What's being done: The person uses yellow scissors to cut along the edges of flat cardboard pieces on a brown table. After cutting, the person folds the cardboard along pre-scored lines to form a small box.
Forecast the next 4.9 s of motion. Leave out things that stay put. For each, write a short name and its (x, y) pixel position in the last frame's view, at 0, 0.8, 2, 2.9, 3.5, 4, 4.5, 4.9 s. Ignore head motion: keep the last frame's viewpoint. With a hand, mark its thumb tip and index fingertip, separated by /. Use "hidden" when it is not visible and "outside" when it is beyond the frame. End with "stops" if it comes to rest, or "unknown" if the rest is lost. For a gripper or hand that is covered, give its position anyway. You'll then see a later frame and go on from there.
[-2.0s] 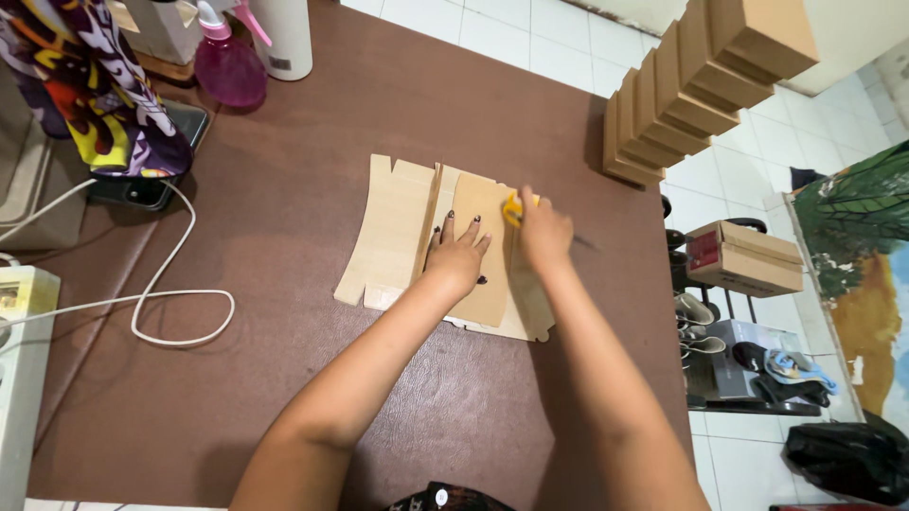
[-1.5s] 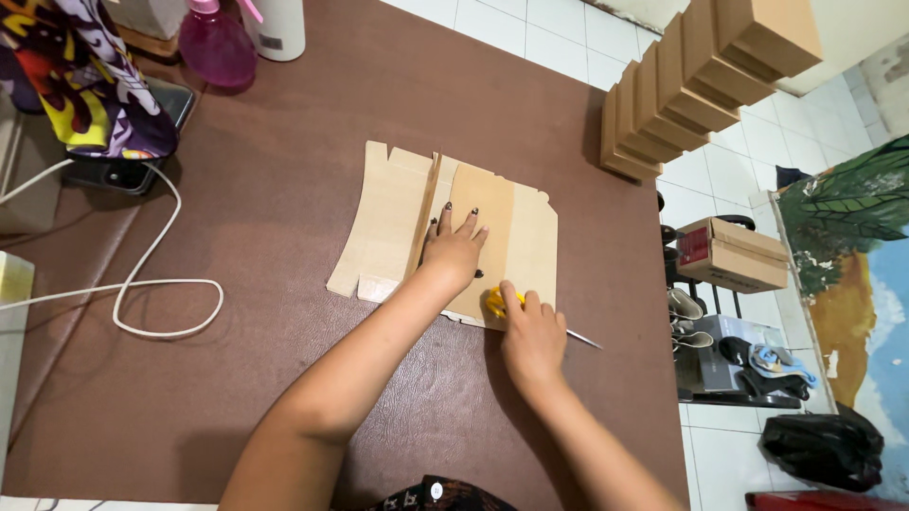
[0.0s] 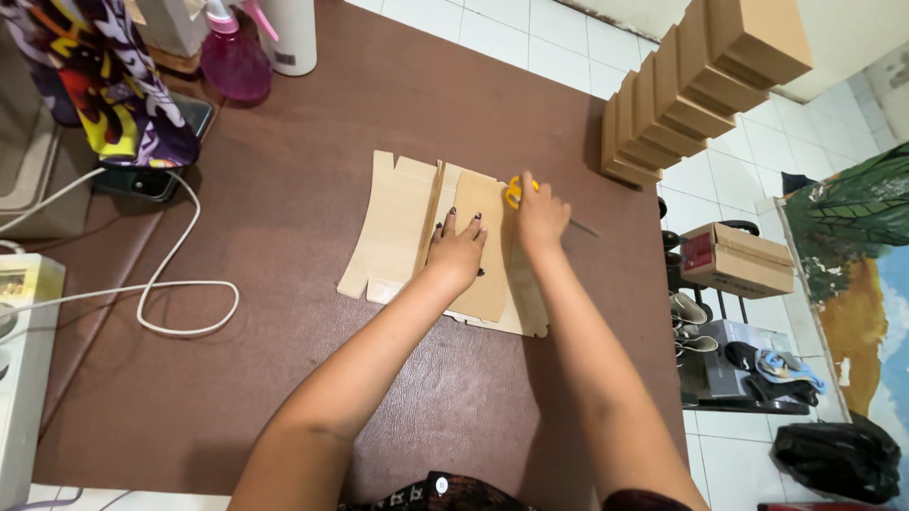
yellow-handled scissors: (518, 194) (528, 271) (590, 242) (552, 264) (515, 285) (541, 246) (526, 239) (525, 247)
flat cardboard box blank with folded flaps: (469, 247) (473, 246) (469, 249) (468, 324) (464, 332) (467, 334) stops
left hand: (476, 268)/(484, 224) (471, 256)/(478, 220) (499, 228)/(486, 181) (503, 246)/(515, 235) (494, 239)/(506, 216) (501, 247)/(507, 217) stops
right hand: (528, 198)/(528, 177) (537, 283)/(538, 248) (586, 246)/(597, 247) (552, 263)/(553, 249) (516, 288)/(510, 263) (549, 258)/(551, 240) (522, 247)/(529, 217) (518, 259)/(529, 228)

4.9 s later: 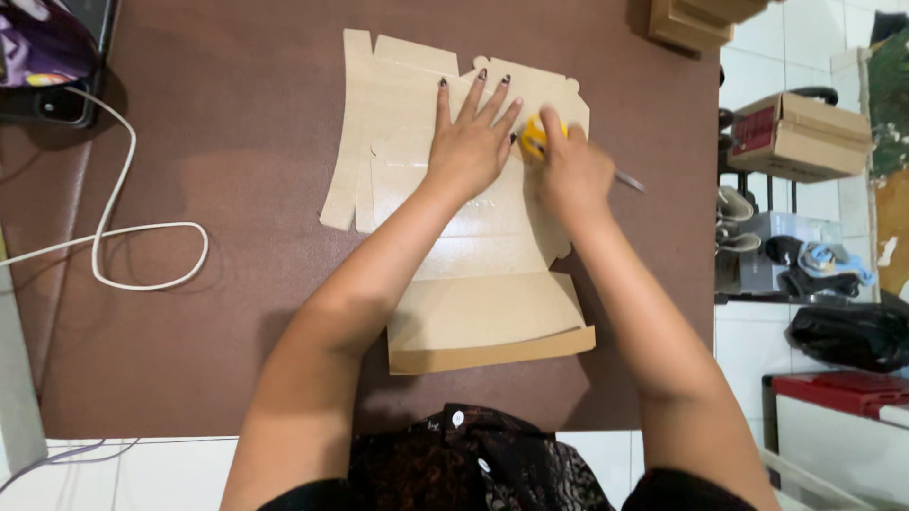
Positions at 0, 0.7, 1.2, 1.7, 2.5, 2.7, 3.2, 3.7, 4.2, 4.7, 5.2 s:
yellow-handled scissors: (537, 139) (540, 150) (529, 153) (528, 150) (609, 174) (596, 178) (556, 155) (516, 191) (532, 167) (529, 157) (532, 148)
flat cardboard box blank with folded flaps: (476, 247) (476, 247) (470, 249) (470, 250) (454, 248) (448, 215) (447, 180) stops
left hand: (505, 140)/(517, 100) (505, 138)/(516, 97) (503, 138)/(515, 100) (501, 144)/(512, 105) (510, 139)/(509, 128) (516, 83)/(519, 73) (508, 126)/(514, 89) (515, 131)/(522, 79) (505, 123)/(516, 86) stops
right hand: (528, 155)/(542, 115) (547, 164)/(547, 121) (528, 167)/(537, 126) (526, 165)/(536, 124) (580, 174)/(599, 160) (569, 196)/(573, 186) (542, 160)/(555, 146) (514, 205)/(527, 159) (549, 180)/(539, 138) (543, 167)/(535, 127) (541, 161)/(539, 123)

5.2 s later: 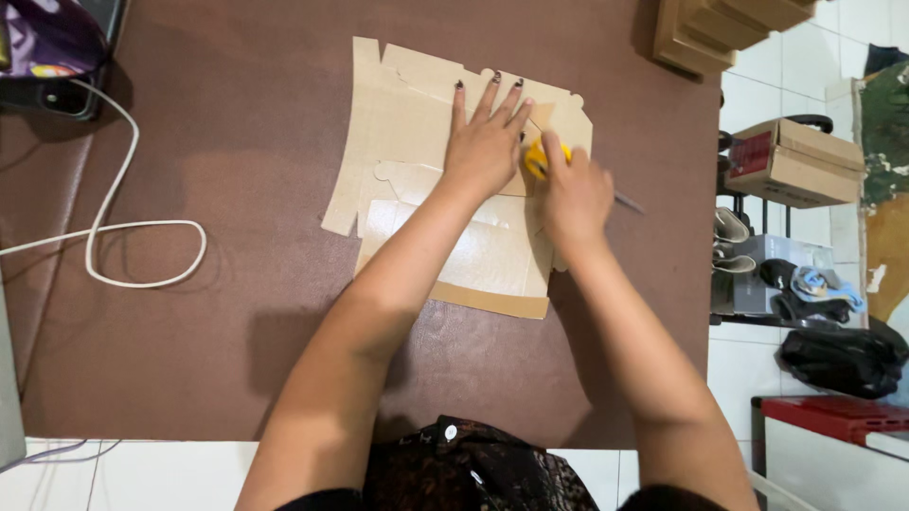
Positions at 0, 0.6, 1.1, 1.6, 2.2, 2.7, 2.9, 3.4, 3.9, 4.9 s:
yellow-handled scissors: (540, 160) (539, 166) (534, 172) (537, 158) (577, 176) (584, 182) (579, 171) (537, 206) (582, 161) (548, 146)
flat cardboard box blank with folded flaps: (459, 192) (464, 192) (459, 190) (459, 188) (464, 196) (472, 165) (480, 135) (473, 151) (470, 148) (471, 141)
left hand: (515, 138)/(528, 97) (514, 138)/(528, 100) (513, 139)/(524, 98) (513, 135)/(523, 97) (528, 142)/(528, 86) (530, 156)/(570, 113) (531, 144)/(557, 120) (525, 155)/(535, 129) (526, 164)/(532, 119) (517, 161)/(534, 121)
right hand: (548, 173)/(548, 136) (549, 181)/(546, 144) (540, 183)/(541, 149) (536, 175)/(543, 140) (561, 196)/(595, 143) (562, 191)/(574, 178) (560, 178)/(572, 172) (543, 219)/(536, 183) (587, 182)/(596, 156) (545, 162)/(555, 129)

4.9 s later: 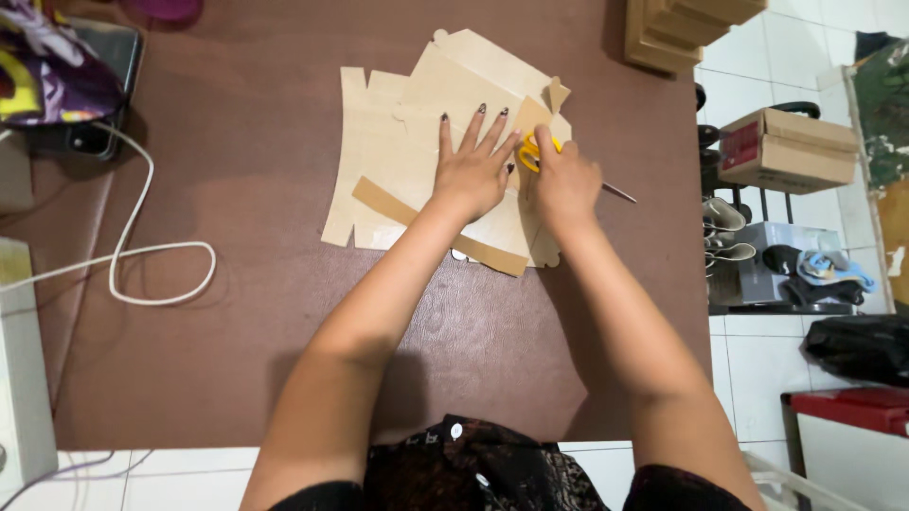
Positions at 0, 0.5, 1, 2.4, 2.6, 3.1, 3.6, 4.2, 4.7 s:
yellow-handled scissors: (534, 153) (537, 157) (530, 176) (565, 203) (561, 198) (517, 233) (579, 198) (547, 147) (547, 148)
flat cardboard box blank with folded flaps: (460, 153) (463, 151) (459, 148) (464, 132) (463, 127) (464, 127) (463, 123) (469, 132) (466, 132)
left hand: (505, 169)/(519, 130) (507, 167)/(520, 128) (506, 165)/(519, 126) (526, 237)/(525, 235) (519, 235)/(516, 197) (507, 172)/(510, 127) (520, 171)/(521, 131) stops
right hand: (532, 169)/(540, 137) (535, 169)/(544, 136) (543, 192)/(539, 156) (547, 214)/(556, 210) (546, 208)/(563, 200) (521, 242)/(525, 196) (569, 216)/(587, 175) (549, 153)/(553, 119) (539, 159)/(552, 123)

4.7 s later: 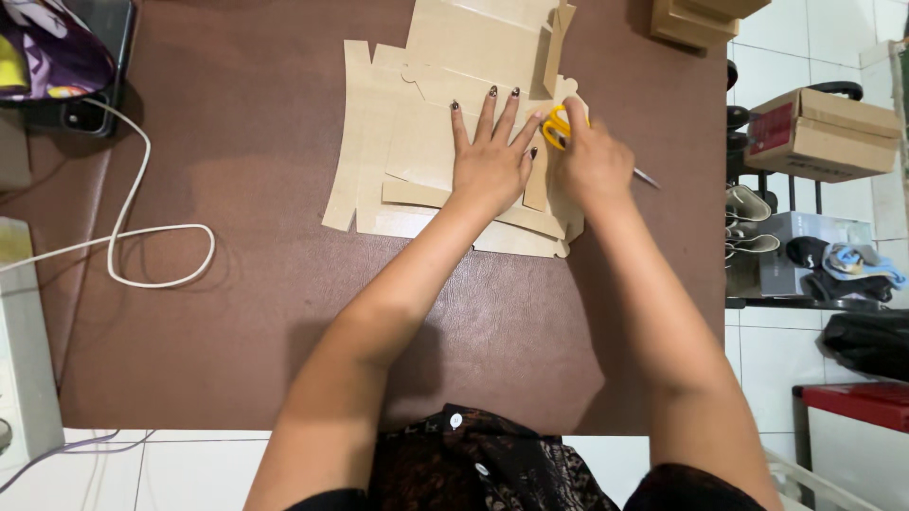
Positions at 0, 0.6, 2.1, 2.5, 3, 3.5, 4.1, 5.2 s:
yellow-handled scissors: (560, 129) (549, 172) (564, 210) (584, 238) (533, 255) (554, 198) (563, 162) (560, 214)
flat cardboard box blank with folded flaps: (473, 111) (471, 108) (472, 111) (476, 92) (474, 101) (474, 95) (476, 108) (475, 82)
left hand: (527, 153)/(539, 109) (527, 153)/(536, 111) (530, 175)/(558, 132) (533, 217)/(555, 154) (532, 199)/(540, 148) (530, 211)/(544, 146) (532, 212)/(544, 139) (536, 178)/(543, 130)
right hand: (551, 142)/(567, 102) (543, 195)/(558, 154) (559, 226)/(571, 180) (578, 248)/(581, 218) (534, 277)/(540, 206) (557, 209)/(564, 175) (555, 170)/(575, 142) (572, 227)/(572, 193)

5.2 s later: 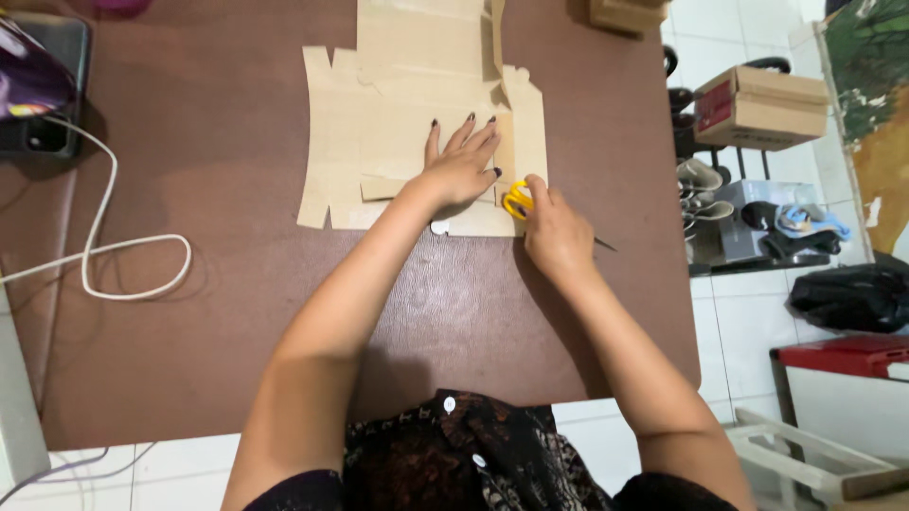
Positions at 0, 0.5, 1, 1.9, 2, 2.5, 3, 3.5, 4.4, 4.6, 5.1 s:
yellow-handled scissors: (521, 203) (629, 127) (639, 134) (515, 138) (509, 136) (492, 144) (511, 109) (491, 112) (494, 114) (495, 101) (495, 114)
flat cardboard box blank with folded flaps: (430, 91) (423, 113) (458, 204) (445, 224) (443, 222) (439, 225) (440, 226) (440, 223) stops
left hand: (497, 174)/(498, 130) (491, 168)/(506, 140) (376, 138)/(380, 134) (490, 190)/(475, 107) (494, 181)/(471, 109) (488, 187)/(470, 114) (487, 168)/(470, 115) (486, 170)/(468, 115) (484, 168)/(466, 111) stops
right hand: (534, 214)/(529, 182) (616, 132)/(641, 84) (626, 145)/(648, 95) (517, 146)/(520, 106) (509, 149)/(512, 104) (491, 146)/(492, 103) (518, 124)/(524, 80) (510, 122)/(493, 85) (507, 122)/(495, 84) (504, 111)/(495, 76) (506, 117)/(501, 84)

